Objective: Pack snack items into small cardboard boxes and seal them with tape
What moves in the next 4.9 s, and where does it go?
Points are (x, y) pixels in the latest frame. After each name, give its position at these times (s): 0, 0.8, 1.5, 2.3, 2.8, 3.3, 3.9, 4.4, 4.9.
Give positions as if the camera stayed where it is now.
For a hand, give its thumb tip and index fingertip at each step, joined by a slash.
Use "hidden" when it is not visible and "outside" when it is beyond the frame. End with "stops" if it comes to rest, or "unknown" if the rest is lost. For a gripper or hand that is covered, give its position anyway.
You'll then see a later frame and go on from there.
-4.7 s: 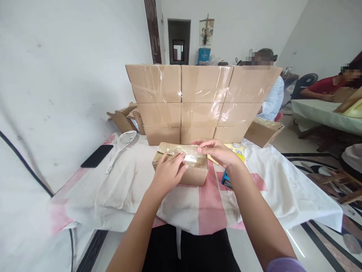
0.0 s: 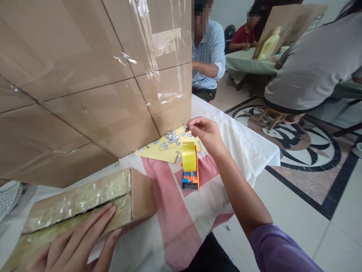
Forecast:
small blue and white sticker: (187, 128) (145, 194) (143, 194) (148, 208) (141, 257) outside outside outside outside
left hand: (110, 233)/(107, 209) (107, 227)/(105, 213) (112, 223)/(108, 208) unknown
right hand: (187, 128)/(189, 128) (151, 189)/(147, 192) (146, 194)/(142, 192) (150, 206)/(151, 196) (147, 254)/(146, 249) outside outside outside outside

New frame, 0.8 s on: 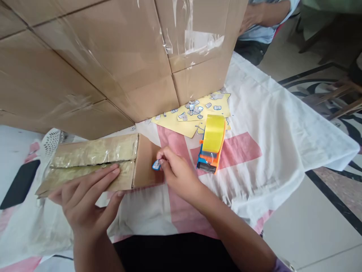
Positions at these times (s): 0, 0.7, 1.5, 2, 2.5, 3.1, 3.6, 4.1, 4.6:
small blue and white sticker: (157, 165) (155, 164) (157, 182) (142, 235) (131, 263) (131, 261) (131, 268) (133, 262) (141, 248)
right hand: (163, 161)/(159, 163) (158, 164)/(154, 162) (159, 181)/(161, 170) (149, 233)/(147, 234) (138, 263)/outside outside outside outside (148, 266)/outside

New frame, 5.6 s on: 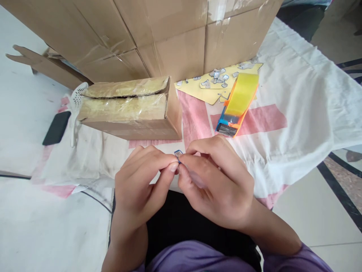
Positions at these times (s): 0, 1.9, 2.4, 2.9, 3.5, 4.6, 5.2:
small blue and white sticker: (179, 156) (177, 166) (180, 166) (185, 166) (185, 166) (188, 173) (185, 172)
right hand: (185, 166)/(180, 168) (182, 175)/(173, 174) (182, 172)/(178, 175) (190, 173)/(184, 177) (190, 174)/(187, 182) (186, 173)/(191, 188) (187, 169)/(184, 178)

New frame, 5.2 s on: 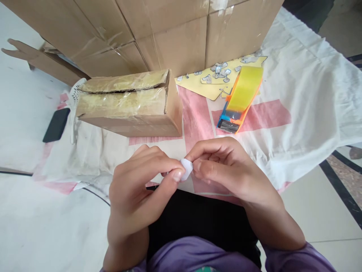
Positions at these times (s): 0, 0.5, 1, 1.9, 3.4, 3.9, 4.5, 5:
small blue and white sticker: (186, 168) (184, 166) (189, 164) (191, 170) (178, 160) (177, 153) (177, 156) (165, 167)
right hand: (188, 165)/(184, 174) (185, 162)/(184, 173) (193, 166)/(189, 176) (194, 175)/(192, 181) (185, 160)/(181, 163) (185, 156)/(182, 160) (183, 158)/(185, 161) (168, 171)/(172, 177)

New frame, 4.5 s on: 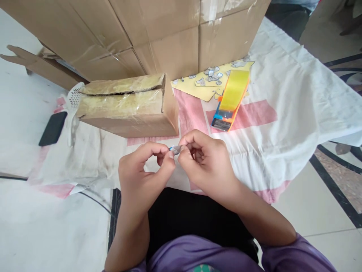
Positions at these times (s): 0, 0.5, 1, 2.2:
small blue and white sticker: (174, 150) (163, 160) (163, 158) (157, 143)
white sticker backing paper: hidden hidden (169, 154) (184, 131)
left hand: (167, 153)/(170, 159) (158, 163)/(158, 172) (157, 165)/(159, 173) (152, 145)/(156, 154)
right hand: (179, 152)/(181, 154) (166, 162)/(170, 167) (165, 155)/(170, 161) (192, 124)/(190, 132)

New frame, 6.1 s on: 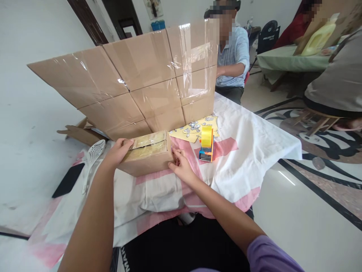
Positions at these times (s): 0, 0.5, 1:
left hand: (133, 140)/(130, 143) (133, 140)/(130, 143) (128, 147)/(129, 146)
right hand: (169, 164)/(170, 147) (172, 161)/(170, 150) (165, 183)/(173, 144)

